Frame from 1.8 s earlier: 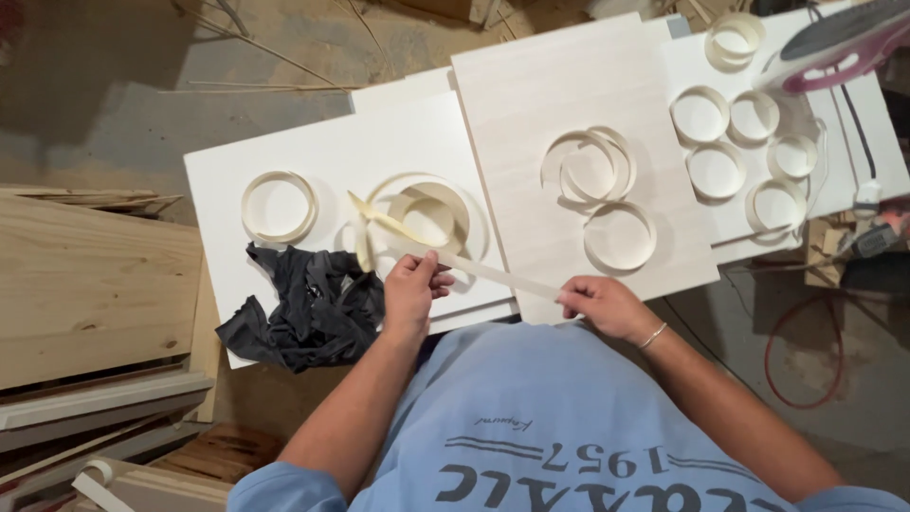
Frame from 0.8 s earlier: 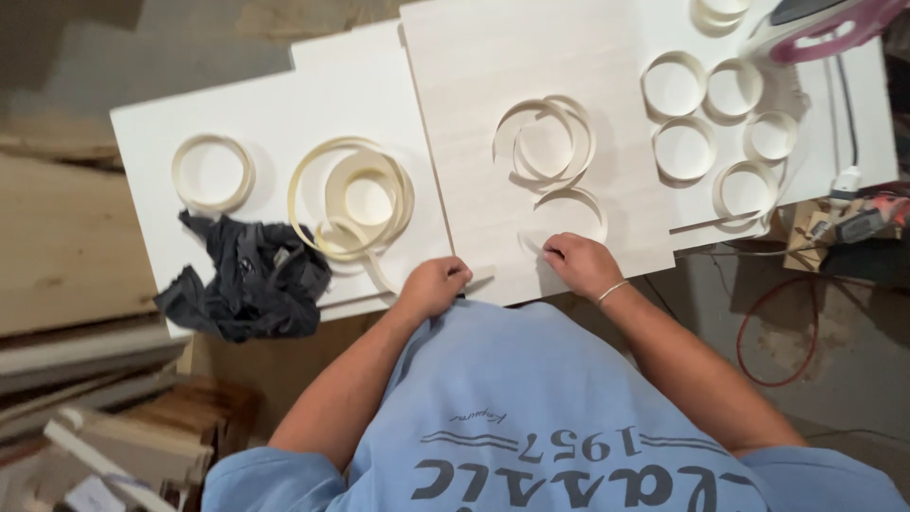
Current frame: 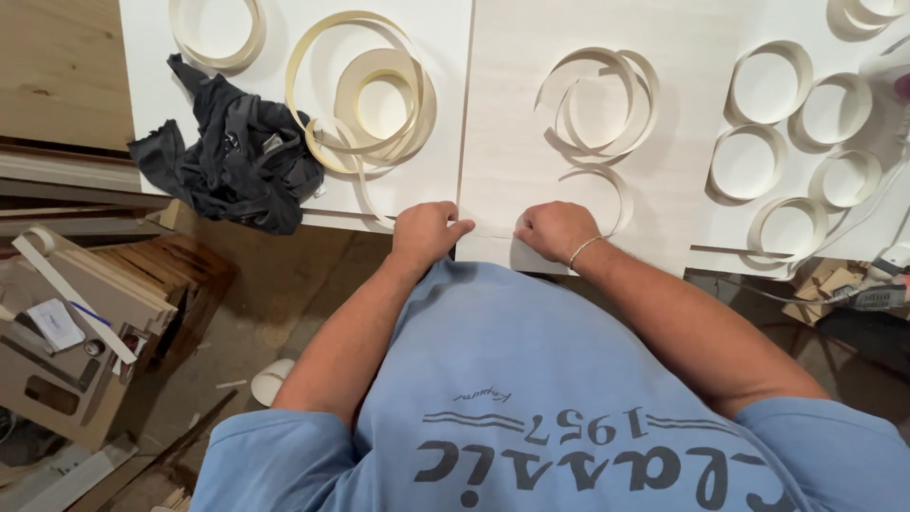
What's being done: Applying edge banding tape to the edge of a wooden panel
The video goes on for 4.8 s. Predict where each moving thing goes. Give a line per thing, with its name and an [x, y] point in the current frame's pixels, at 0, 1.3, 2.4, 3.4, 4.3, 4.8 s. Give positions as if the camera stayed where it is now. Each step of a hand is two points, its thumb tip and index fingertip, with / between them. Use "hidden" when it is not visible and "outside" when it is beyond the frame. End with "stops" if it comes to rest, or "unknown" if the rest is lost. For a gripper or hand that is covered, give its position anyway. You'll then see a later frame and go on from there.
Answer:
large roll of edge banding tape with loose end: [381, 107] [380, 105] [380, 104] [376, 104] [362, 101] [363, 103]
short curled edge banding strip: [594, 199] [587, 199] [587, 202] [537, 237] [473, 282] [473, 279]
left hand: [471, 227]/[453, 226] [467, 226]/[453, 225] [463, 223]/[447, 233] [451, 242]/[455, 245] [443, 270]/[453, 273] [441, 265]/[454, 268]
right hand: [521, 232]/[533, 238] [510, 240]/[515, 241] [500, 231]/[516, 237] [488, 248]/[494, 244] [475, 275]/[474, 277] [477, 274]/[475, 273]

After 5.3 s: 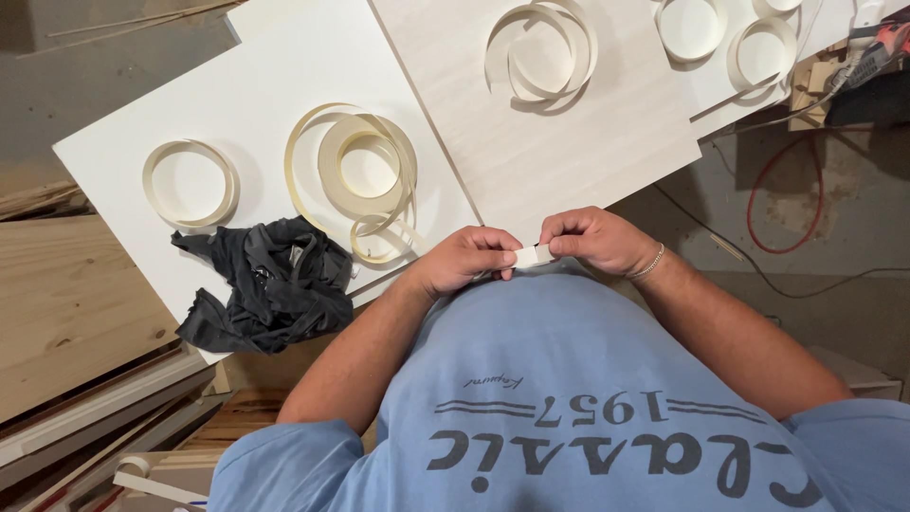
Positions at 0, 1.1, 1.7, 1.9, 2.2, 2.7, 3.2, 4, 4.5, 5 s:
short curled edge banding strip: [545, 253] [548, 254] [546, 258] [546, 258] [548, 257] [546, 248] [585, 142] [631, 151] [581, 33] [564, 54]
left hand: [513, 260]/[523, 256] [517, 262]/[527, 260] [522, 263]/[531, 261] [526, 261]/[532, 261] [521, 261]/[526, 265] [512, 256]/[514, 258] [472, 209]/[464, 209] [475, 210]/[462, 200] [500, 213]/[487, 206] [499, 244]/[487, 244]
right hand: [546, 248]/[546, 251] [547, 248]/[546, 252] [548, 255]/[547, 254] [549, 253]/[548, 254] [553, 253]/[553, 255] [554, 241]/[551, 242] [618, 181]/[610, 172] [615, 173]/[619, 167] [557, 116]/[548, 77] [587, 98]/[592, 95]

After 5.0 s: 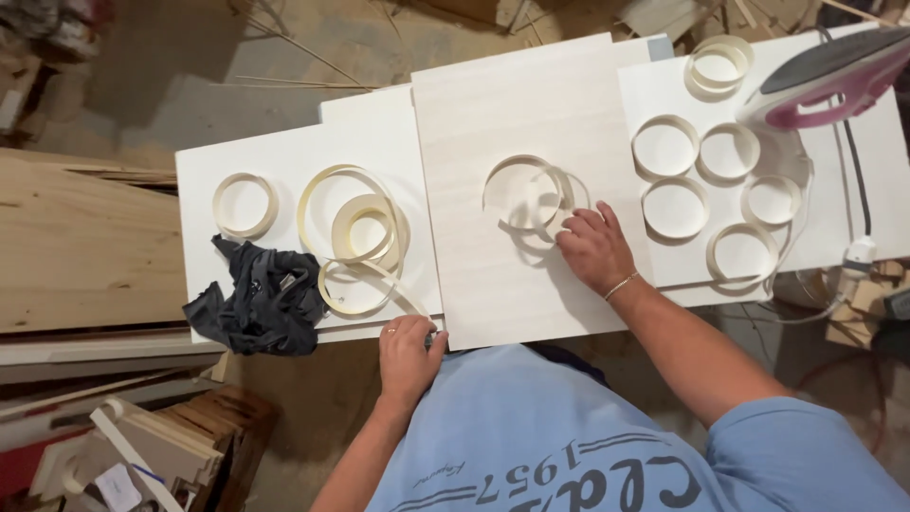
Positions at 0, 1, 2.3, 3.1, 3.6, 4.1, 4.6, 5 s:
large roll of edge banding tape with loose end: [367, 235] [356, 240] [334, 252] [357, 245] [369, 240] [377, 240] [385, 241] [387, 239]
short curled edge banding strip: [547, 203] [546, 158] stops
bunch of loosely curled edge banding strips: [526, 195] [549, 152] stops
left hand: [444, 336]/[434, 332] [375, 333]/[363, 322] [370, 349]/[367, 346] [371, 340]/[366, 332] [410, 331]/[403, 334] [451, 330]/[443, 335] stops
right hand: [559, 243]/[564, 241] [531, 226]/[526, 209] [484, 328]/[473, 320] [578, 321]/[583, 321] [611, 312]/[611, 313] [655, 306]/[659, 309] [658, 306]/[660, 311] [665, 306]/[662, 311]

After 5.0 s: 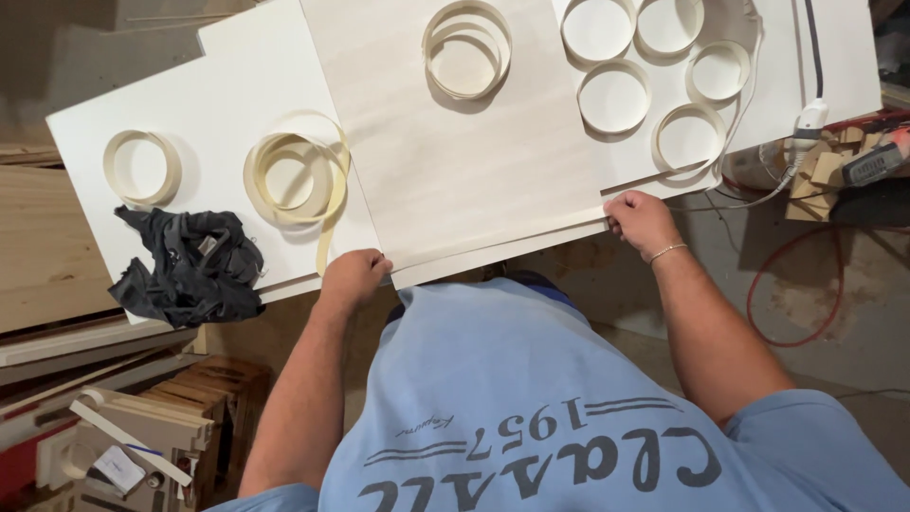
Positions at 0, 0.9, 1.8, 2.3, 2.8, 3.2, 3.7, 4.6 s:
large roll of edge banding tape with loose end: [294, 179] [285, 178] [277, 174] [251, 159] [232, 157] [235, 160] [245, 163] [247, 160]
short curled edge banding strip: [465, 57] [465, 57] [465, 57] [466, 64] [434, 160] [441, 178] [464, 170] [481, 186]
left hand: [389, 266]/[382, 275] [526, 232]/[524, 238] [488, 226]/[484, 231] [413, 217]/[406, 228] [393, 169]/[397, 172] [405, 173]/[408, 182] [433, 214]/[434, 220] [437, 219]/[440, 224]
right hand: [610, 207]/[608, 213] [547, 219]/[548, 216] [512, 217]/[509, 209] [491, 92]/[492, 96] [429, 173]/[434, 176] [432, 188]/[431, 191] [450, 206]/[451, 207] [471, 166]/[478, 174]

